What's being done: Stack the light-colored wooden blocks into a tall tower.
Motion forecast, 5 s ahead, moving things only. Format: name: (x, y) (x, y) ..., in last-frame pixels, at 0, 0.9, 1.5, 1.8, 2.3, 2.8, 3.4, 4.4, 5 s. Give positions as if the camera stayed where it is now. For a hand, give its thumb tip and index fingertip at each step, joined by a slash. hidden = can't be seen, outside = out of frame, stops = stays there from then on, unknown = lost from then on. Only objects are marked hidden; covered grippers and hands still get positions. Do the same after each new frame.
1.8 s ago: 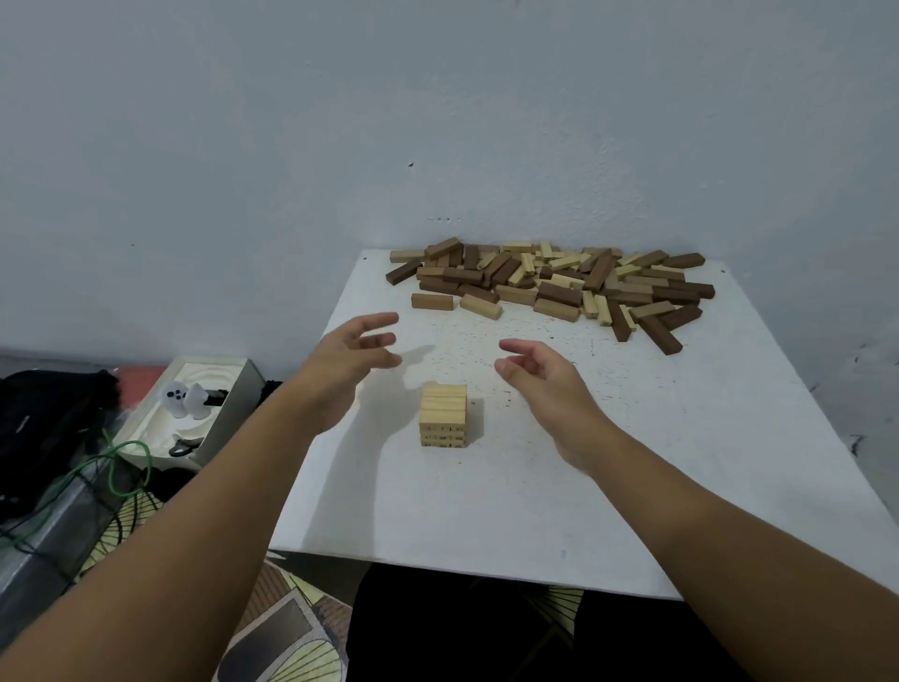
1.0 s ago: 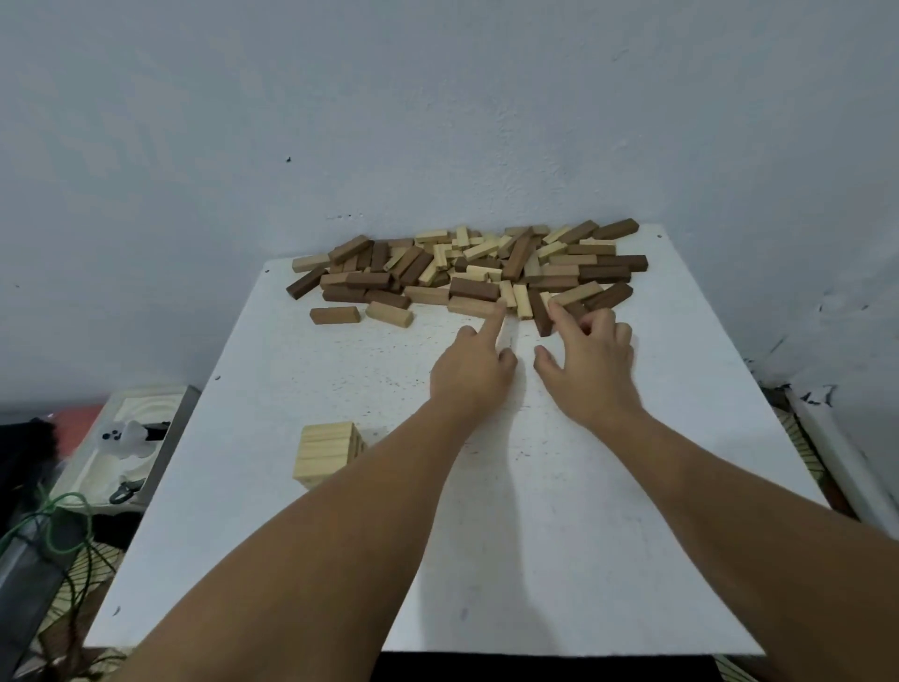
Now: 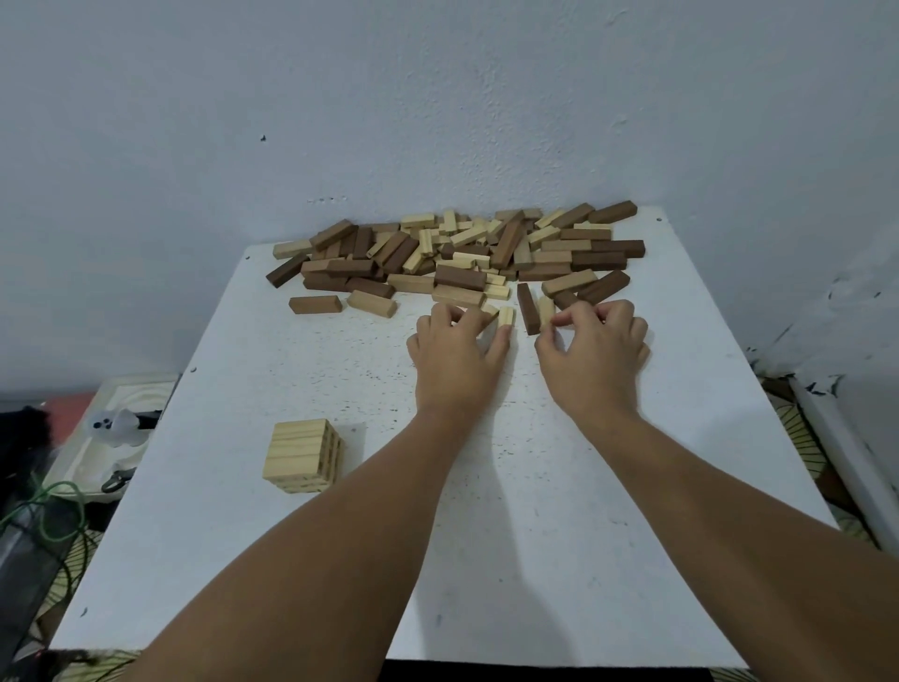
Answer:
set of three light wooden blocks: (506, 319) (503, 367) (500, 394) (503, 397) (503, 398) (506, 399) (507, 388) (512, 395) (507, 406)
left hand: (500, 325)/(488, 319) (491, 374)/(488, 365) (490, 414)/(476, 386) (485, 412)/(480, 387) (484, 412)/(477, 387) (497, 419)/(473, 349) (503, 420)/(489, 355) (504, 422)/(499, 366) (504, 434)/(506, 381)
right hand: (550, 329)/(557, 320) (548, 386)/(557, 382) (539, 410)/(527, 381) (536, 402)/(515, 369) (533, 407)/(530, 369) (503, 449)/(535, 371) (542, 414)/(544, 383) (521, 416)/(537, 366) (513, 425)/(530, 371)

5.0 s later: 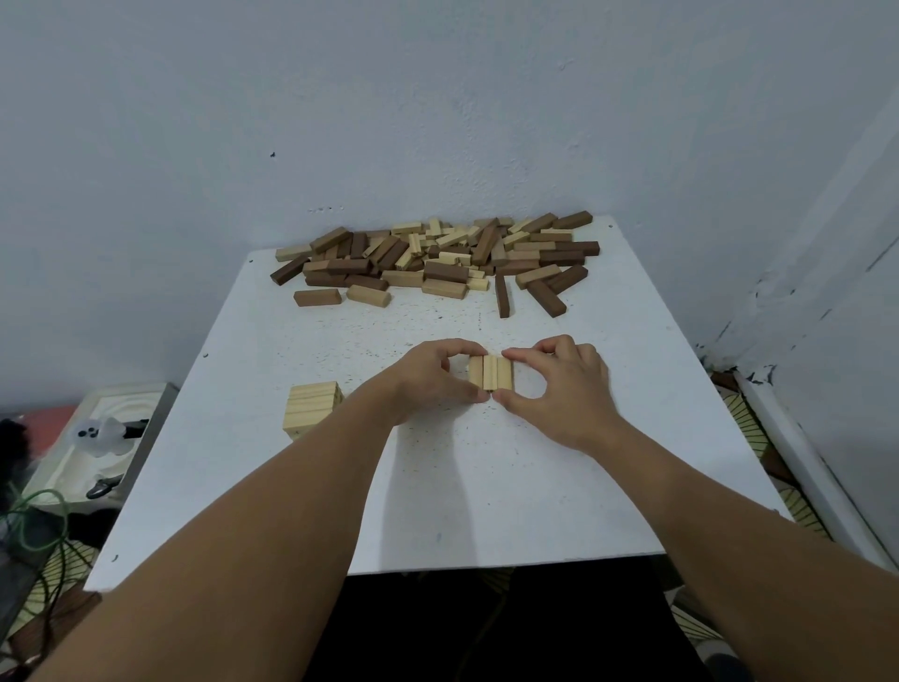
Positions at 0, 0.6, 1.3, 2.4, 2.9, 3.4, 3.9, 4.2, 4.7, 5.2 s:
set of three light wooden blocks: (490, 373) (490, 376) (355, 348) (306, 397) stops
left hand: (489, 392)/(488, 351) (486, 390)/(489, 354) (350, 371)/(352, 317) (297, 422)/(302, 370) (295, 435)/(300, 366) (292, 426)/(295, 376) (292, 430)/(296, 364) (294, 433)/(299, 377) stops
right hand: (496, 385)/(508, 344) (488, 388)/(497, 350) (349, 372)/(358, 320) (300, 419)/(310, 370) (297, 424)/(318, 354) (303, 423)/(314, 371) (297, 429)/(317, 361) (303, 427)/(312, 368) stops

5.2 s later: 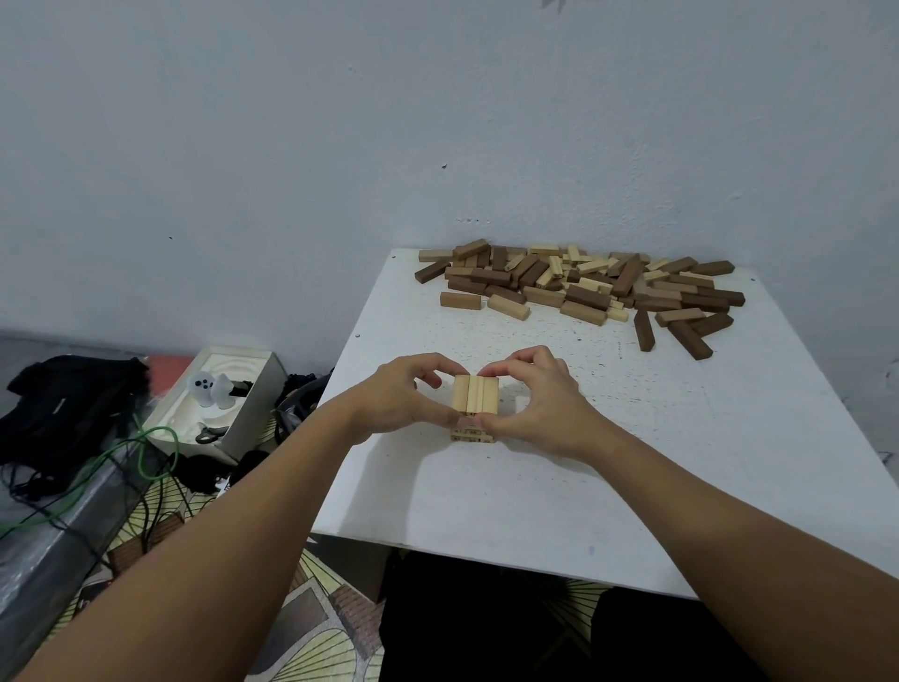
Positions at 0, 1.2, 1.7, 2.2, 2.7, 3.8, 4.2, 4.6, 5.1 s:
set of three light wooden blocks: (617, 312) (617, 312) (617, 312) (617, 312) (614, 322) (600, 322) (590, 319) (598, 323) (603, 322)
dark brown wooden block: (589, 297) (589, 297) (590, 296) (584, 299) (562, 310) (558, 317) stops
left hand: (467, 421)/(471, 376) (611, 337)/(608, 309) (609, 334)/(599, 301) (603, 335)/(590, 307) (602, 336)/(587, 312) (609, 328)/(596, 314) (603, 327)/(599, 326) (604, 330)/(589, 315) (605, 329)/(594, 311)
right hand: (475, 418)/(478, 372) (653, 355)/(644, 333) (667, 342)/(656, 324) (650, 336)/(642, 329) (646, 333)/(635, 322) (654, 334)/(625, 314) (626, 330)/(592, 303) (644, 322)/(606, 287) (632, 323)/(640, 315)

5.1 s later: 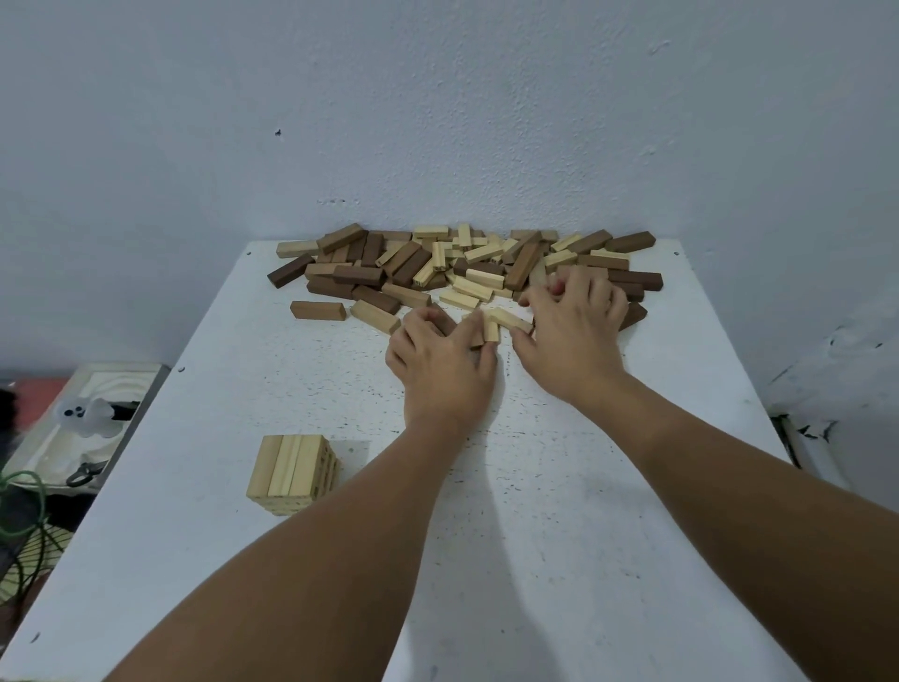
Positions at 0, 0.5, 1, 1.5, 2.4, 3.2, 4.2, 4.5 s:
set of three light wooden blocks: (493, 325) (505, 329) (500, 334) (517, 368) (506, 548) (501, 538) stops
left hand: (489, 338)/(479, 313) (488, 339)/(491, 325) (476, 335)/(477, 333) (517, 371)/(510, 353) (502, 541)/(505, 486) (482, 561)/(468, 492) (477, 556)/(464, 497) (477, 563)/(462, 531)
right hand: (525, 326)/(535, 314) (521, 333)/(529, 336) (516, 332)/(506, 312) (524, 371)/(534, 354) (523, 583)/(532, 485) (518, 565)/(531, 488) (516, 561)/(532, 522) (517, 562)/(540, 543)

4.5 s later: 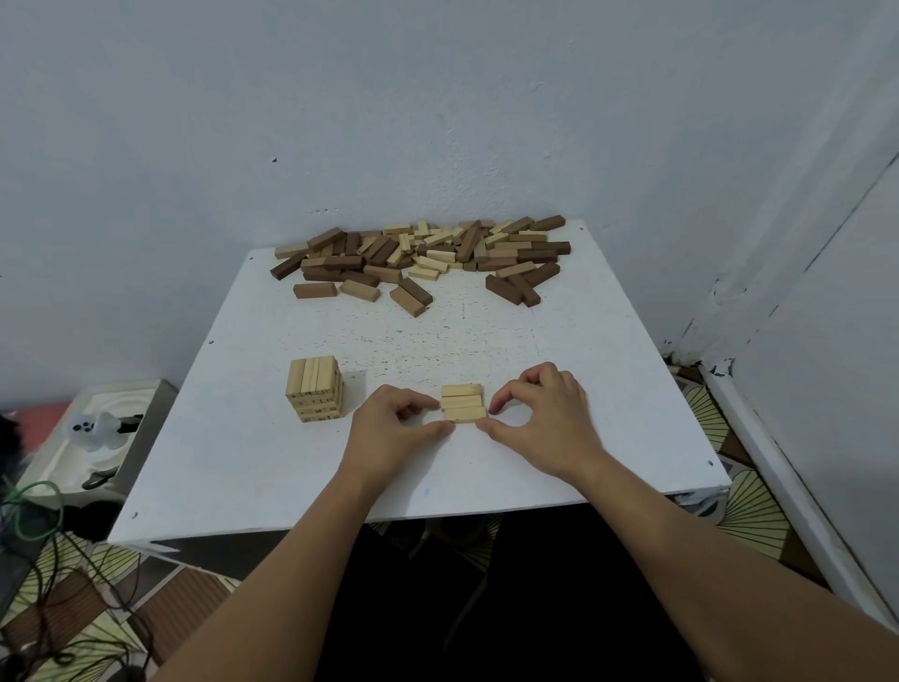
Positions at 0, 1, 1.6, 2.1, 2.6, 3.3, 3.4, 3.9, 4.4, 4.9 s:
set of three light wooden blocks: (462, 402) (463, 401) (462, 402) (461, 403) (462, 403) (427, 353) (397, 344) (304, 363) stops
left hand: (451, 423)/(439, 405) (455, 420)/(441, 364) (454, 417)/(449, 375) (454, 423)/(443, 371) (454, 422)/(448, 378) (418, 369)/(416, 320) (388, 363)/(384, 311) (297, 385)/(299, 343) stops
right hand: (478, 419)/(494, 410) (478, 412)/(479, 367) (477, 412)/(478, 371) (477, 415)/(488, 364) (478, 416)/(481, 367) (441, 375)/(438, 331) (411, 366)/(409, 321) (314, 377)/(317, 339) stops

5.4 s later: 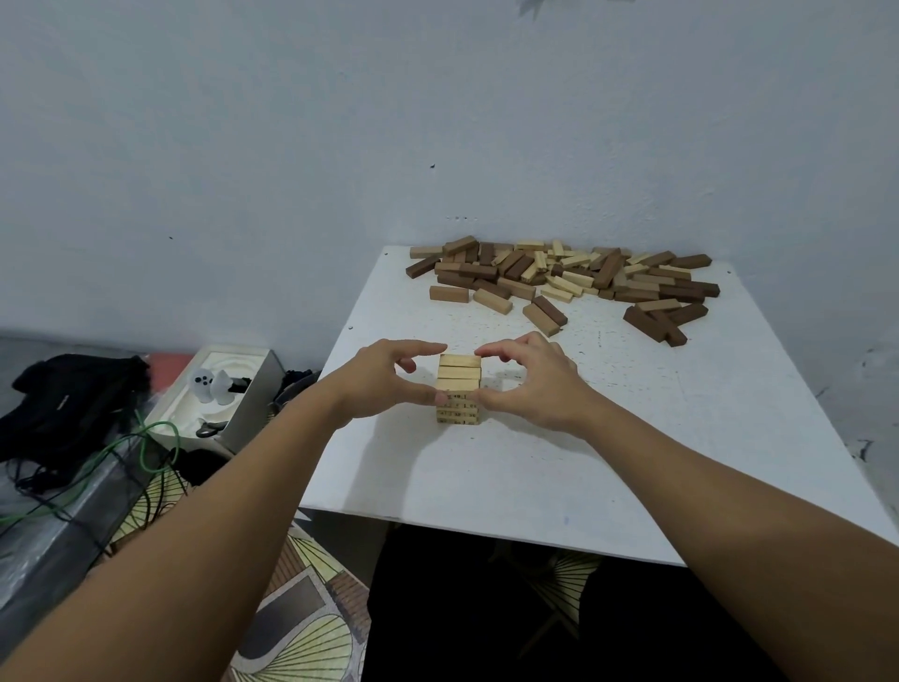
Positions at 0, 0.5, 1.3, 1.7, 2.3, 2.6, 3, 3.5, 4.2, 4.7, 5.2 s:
left hand: (446, 395)/(445, 341) (444, 391)/(438, 343) (447, 388)/(444, 350) (442, 390)/(429, 356) (437, 388)/(431, 378) (437, 391)/(424, 381) (442, 389)/(435, 351) (442, 393)/(439, 357) (398, 351)/(411, 341) (399, 330)/(441, 345) (403, 338)/(444, 346)
right hand: (472, 388)/(477, 348) (471, 390)/(476, 351) (469, 392)/(475, 348) (478, 392)/(490, 348) (475, 393)/(482, 356) (475, 394)/(488, 353) (475, 395)/(485, 357) (474, 396)/(485, 373) (504, 352)/(498, 337) (498, 355)/(468, 365) (488, 362)/(450, 367)

